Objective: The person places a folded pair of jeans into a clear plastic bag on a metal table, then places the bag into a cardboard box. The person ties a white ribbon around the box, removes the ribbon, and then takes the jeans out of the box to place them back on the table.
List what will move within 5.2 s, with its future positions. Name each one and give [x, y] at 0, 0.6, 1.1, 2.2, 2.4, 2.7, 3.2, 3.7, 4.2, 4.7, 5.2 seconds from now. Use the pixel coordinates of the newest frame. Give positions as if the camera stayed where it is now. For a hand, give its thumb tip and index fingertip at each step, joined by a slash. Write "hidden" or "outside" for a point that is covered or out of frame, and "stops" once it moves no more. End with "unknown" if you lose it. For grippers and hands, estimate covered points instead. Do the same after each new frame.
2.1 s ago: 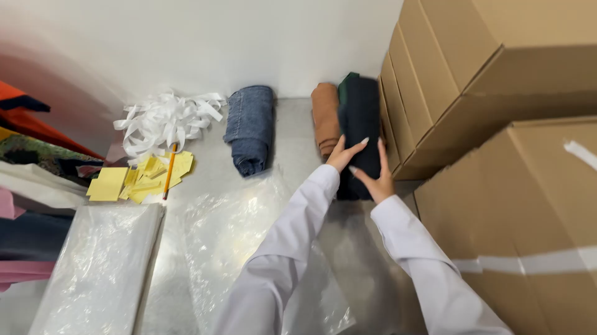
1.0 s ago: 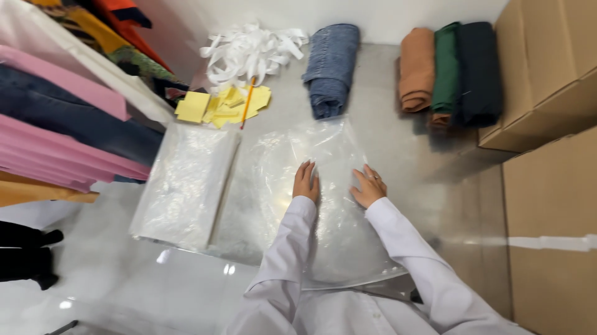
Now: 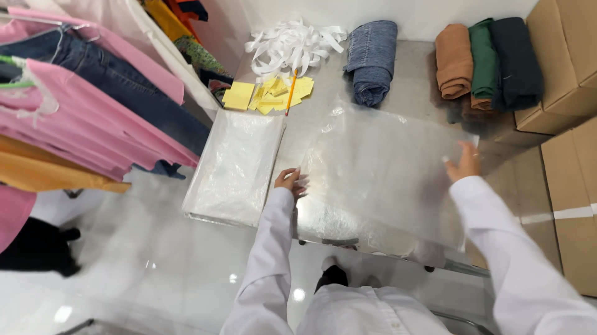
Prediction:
clear plastic zip bag: [384, 177] [402, 171] [400, 183] [387, 175] [387, 172] [383, 169] [391, 164] [396, 146] [394, 149] [400, 140] [396, 160]
left hand: [302, 167]/[298, 169] [321, 201]/[312, 203] [310, 194]/[302, 184] [342, 179]/[337, 162] [339, 182]/[333, 168] [347, 178]/[332, 168] [346, 152]/[341, 138] [338, 140]/[330, 127] [366, 141]/[360, 127] [331, 127]/[323, 114] [350, 164]/[343, 147]
right hand: [445, 155]/[459, 138] [413, 192]/[421, 176] [405, 196]/[416, 181] [343, 190]/[339, 171] [362, 187]/[360, 171] [429, 183]/[438, 170] [393, 178]/[393, 162] [347, 147]/[344, 133] [429, 136]/[441, 123] [433, 134]/[444, 121] [443, 148]/[458, 133]

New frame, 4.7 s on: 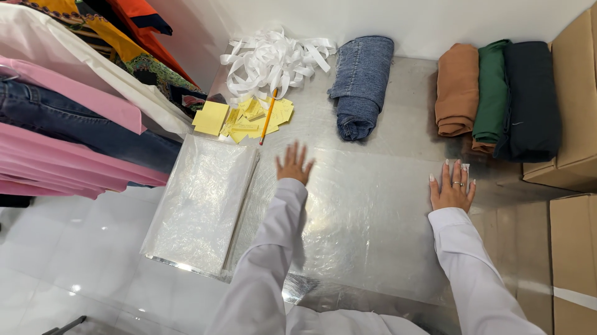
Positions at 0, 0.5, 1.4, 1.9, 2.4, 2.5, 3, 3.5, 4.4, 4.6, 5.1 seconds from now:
clear plastic zip bag: [378, 219] [375, 225] [406, 264] [432, 262] [386, 264] [384, 265] [388, 271] [383, 254] [374, 241] [379, 229] [372, 208]
left hand: [314, 161]/[306, 144] [332, 206]/[326, 186] [335, 212]/[338, 205] [315, 229]/[335, 236] outside outside outside outside [314, 255]/[323, 260] [309, 214]/[320, 215] [333, 179]/[332, 168]
right hand: [431, 178]/[446, 163] [442, 194]/[461, 178] [488, 314]/[492, 316] [447, 323]/[445, 320] outside outside outside [452, 322]/[440, 323] [434, 251]/[454, 252] [418, 206]/[427, 207] [401, 172]/[412, 171]

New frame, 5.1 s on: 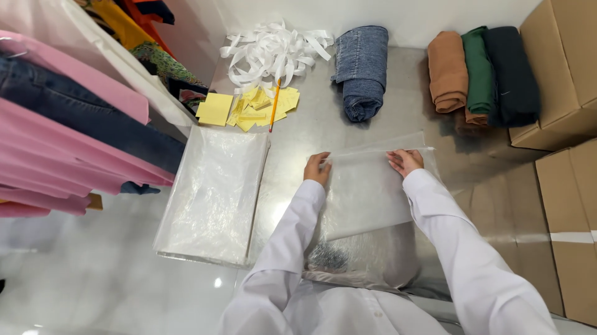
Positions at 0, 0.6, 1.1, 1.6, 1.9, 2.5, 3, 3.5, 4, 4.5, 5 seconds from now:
clear plastic zip bag: [370, 186] [370, 187] [366, 192] [363, 206] [350, 225] [348, 227] [349, 224] [345, 219] [349, 217] [324, 217] [224, 212]
left hand: [331, 162]/[329, 152] [354, 158]/[351, 149] [347, 161]/[341, 159] [333, 179]/[328, 166] [303, 224]/[295, 213] [333, 189]/[324, 173] [331, 183]/[322, 169] [332, 235]/[319, 217] [311, 216]/[291, 203] [297, 200]/[290, 191] [199, 202]/[194, 199]
right hand: [393, 150]/[402, 148] [390, 165]/[391, 152] [380, 170]/[381, 154] [370, 184]/[372, 165] [342, 206]/[353, 185] [346, 202]/[354, 180] [353, 189]/[362, 167] [339, 240]/[341, 219] [380, 219]/[392, 202] [354, 192]/[355, 189] [266, 202]/[274, 203]

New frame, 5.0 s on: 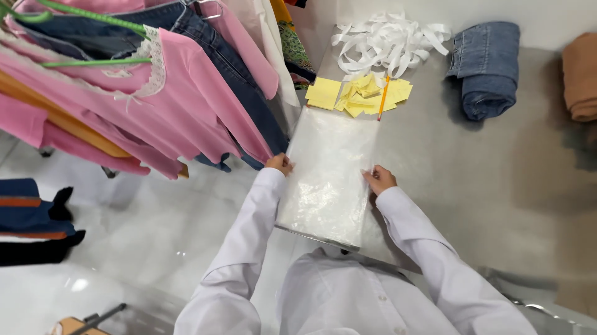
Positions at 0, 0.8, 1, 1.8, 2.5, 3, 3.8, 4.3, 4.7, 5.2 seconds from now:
clear plastic zip bag: [328, 175] [329, 165] [329, 165] [330, 161] [325, 159] stops
left hand: [294, 167]/[290, 164] [302, 145]/[289, 131] [323, 127]/[319, 114] [326, 127]/[320, 112] [320, 125]/[321, 113] [324, 140]/[322, 125] [302, 165]/[303, 149] [335, 193]/[331, 176] [295, 201]/[290, 183] [297, 202]/[293, 185]
right hand: [363, 173]/[369, 177] [371, 161]/[383, 155] [377, 147]/[385, 143] [348, 138]/[357, 121] [331, 133]/[342, 115] [339, 133]/[356, 118] [326, 187]/[335, 166] [333, 191]/[339, 170] [323, 193]/[333, 175] [341, 221]/[346, 200]

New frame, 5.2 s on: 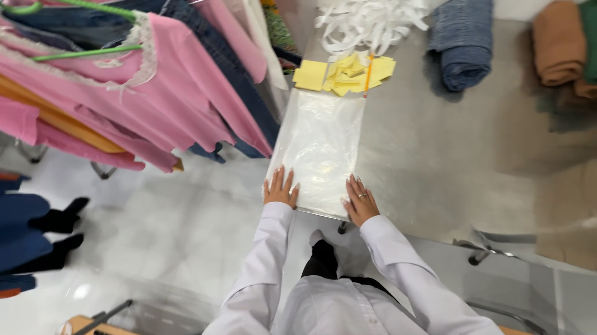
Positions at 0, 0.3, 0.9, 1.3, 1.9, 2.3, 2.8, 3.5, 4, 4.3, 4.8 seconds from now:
flat cardboard gift box: hidden hidden outside outside outside outside outside outside outside outside [497, 189]
white ribbon with bow: hidden hidden outside outside outside outside outside outside outside outside [519, 189]
left hand: [300, 186]/[294, 170] [346, 183]/[343, 169] [447, 143]/[456, 145] [521, 122]/[527, 127] outside outside outside outside outside [559, 202]/[500, 197] [463, 212]/[418, 220]
right hand: [344, 201]/[347, 180] [433, 191]/[427, 183] [583, 207]/[577, 199] outside outside outside outside outside outside [555, 267]/[568, 245] [476, 253]/[468, 237]

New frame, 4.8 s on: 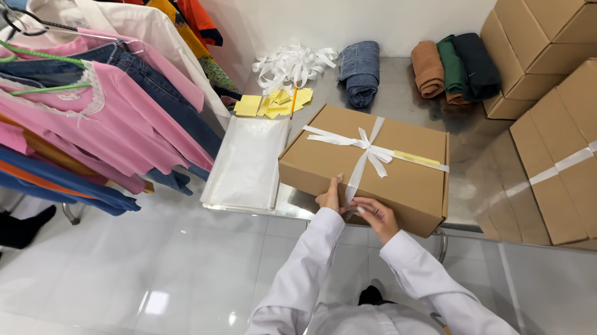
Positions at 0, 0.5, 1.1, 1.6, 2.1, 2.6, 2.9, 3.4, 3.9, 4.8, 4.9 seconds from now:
flat cardboard gift box: [369, 156] [388, 141] [393, 142] stops
yellow paper label: [416, 158] [416, 158] [432, 132] [400, 107] [296, 79] [268, 89] [269, 87] hidden hidden hidden hidden
white ribbon with bow: [369, 147] [388, 135] [389, 136] [389, 136] [389, 136] [389, 136] [389, 136] [389, 136] [393, 139] stops
left hand: [343, 175]/[327, 197] [375, 172]/[360, 192] [357, 183]/[354, 192] [348, 163]/[352, 163] [314, 135]/[311, 134] [286, 126]/[281, 121] [284, 112]/[271, 107] [320, 122]/[320, 126] [382, 144]/[376, 148] [379, 152]/[375, 154] [379, 152]/[375, 153]
right hand: [360, 209]/[355, 198] [393, 190]/[388, 192] [432, 145]/[426, 134] [401, 133]/[398, 129] [333, 126]/[328, 123] [333, 118]/[329, 112] [336, 120]/[330, 116] [340, 121]/[338, 117] [417, 144]/[420, 153] [400, 161]/[409, 160] [401, 160]/[409, 160]

